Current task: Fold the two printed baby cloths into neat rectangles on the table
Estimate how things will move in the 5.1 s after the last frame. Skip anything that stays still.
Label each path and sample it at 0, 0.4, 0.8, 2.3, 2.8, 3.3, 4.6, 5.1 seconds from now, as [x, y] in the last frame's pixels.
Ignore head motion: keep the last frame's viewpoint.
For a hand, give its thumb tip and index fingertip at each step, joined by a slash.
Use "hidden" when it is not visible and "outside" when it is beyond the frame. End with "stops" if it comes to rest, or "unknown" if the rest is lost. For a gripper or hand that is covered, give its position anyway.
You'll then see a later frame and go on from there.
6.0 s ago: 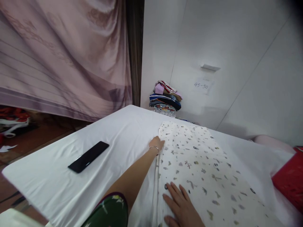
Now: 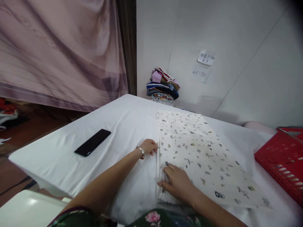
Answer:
white printed baby cloth: [196, 153] [195, 153] [197, 156] [199, 157] stops
left hand: [157, 147]/[156, 149] [157, 173]/[155, 175] [157, 188]/[156, 189] [159, 188]/[158, 186] [159, 181]/[158, 183] [160, 157]/[158, 159] [161, 145]/[158, 145] [160, 144]/[157, 142]
right hand: [161, 184]/[165, 178] [168, 194]/[166, 188] [168, 202]/[166, 193] [171, 203]/[165, 199] [167, 209]/[164, 202] [166, 207]/[163, 205] [169, 203]/[169, 209] [169, 203]/[167, 208]

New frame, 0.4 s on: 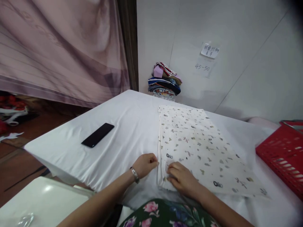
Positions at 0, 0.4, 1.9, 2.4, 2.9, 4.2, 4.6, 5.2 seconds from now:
white printed baby cloth: [195, 145] [197, 148] [198, 149] [200, 149] [199, 150] [199, 149] [199, 149] [195, 146]
left hand: [158, 164]/[156, 165] [157, 176]/[157, 177] [160, 177]/[159, 175] [160, 170]/[159, 172] [161, 149]/[159, 151] [162, 138]/[159, 138] [161, 137]/[159, 135] [162, 137]/[159, 135]
right hand: [168, 181]/[166, 176] [168, 188]/[166, 180] [171, 190]/[165, 186] [167, 194]/[164, 189] [166, 193]/[164, 191] [169, 190]/[168, 194] [169, 189]/[167, 194] [172, 201]/[170, 192]

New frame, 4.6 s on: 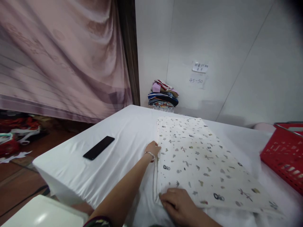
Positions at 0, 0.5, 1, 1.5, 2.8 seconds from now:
white printed baby cloth: [196, 158] [193, 155] [186, 155] [186, 157] [194, 158]
left hand: [159, 147]/[157, 146] [159, 147]/[157, 145] [164, 154]/[158, 147] [166, 159]/[156, 150] [165, 179]/[153, 162]
right hand: [165, 202]/[164, 209] [169, 216]/[167, 206] [261, 184]/[259, 181] [254, 184]/[258, 190] unknown

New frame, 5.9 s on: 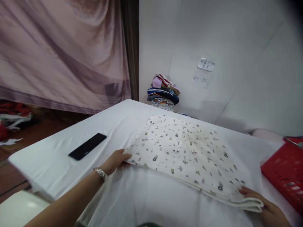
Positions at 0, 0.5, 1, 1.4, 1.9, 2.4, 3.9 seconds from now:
white printed baby cloth: [185, 153] [186, 158] [187, 161] [183, 158] [177, 156] [177, 154] [177, 153]
left hand: [134, 156]/[131, 155] [129, 159]/[128, 158] [129, 162]/[127, 162] [127, 165]/[127, 163] [127, 163]/[128, 161] [127, 161]/[127, 164] [123, 158]/[125, 163]

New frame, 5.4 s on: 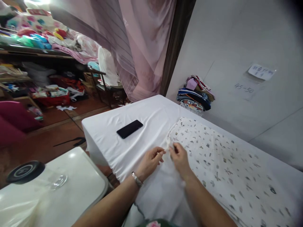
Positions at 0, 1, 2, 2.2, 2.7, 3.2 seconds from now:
white printed baby cloth: [220, 164] [222, 166] [218, 161] [216, 161] [216, 159] [216, 158]
left hand: [163, 153]/[165, 154] [163, 146]/[161, 152] [163, 143]/[161, 145] [161, 145]/[159, 146] [162, 138]/[161, 139] [168, 132]/[167, 133]
right hand: [172, 147]/[172, 148] [164, 157]/[161, 152] outside outside outside outside

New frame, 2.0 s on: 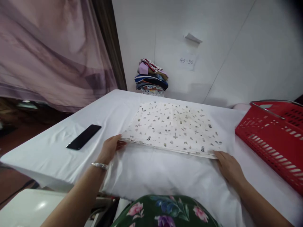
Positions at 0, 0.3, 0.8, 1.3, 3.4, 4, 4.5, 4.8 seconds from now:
white printed baby cloth: [171, 127] [171, 128] [171, 126] [171, 125] [168, 133] [168, 129] stops
left hand: [122, 135]/[123, 137] [122, 138]/[122, 139] [120, 131]/[120, 133] [125, 123]/[126, 124] [136, 118]/[135, 120] [140, 115]/[139, 115] [141, 110]/[141, 114] [139, 112]/[139, 114]
right hand: [221, 160]/[214, 153] [228, 163]/[221, 157] [228, 161]/[220, 151] [224, 145]/[219, 144] [166, 144]/[162, 137] [162, 144]/[158, 136] stops

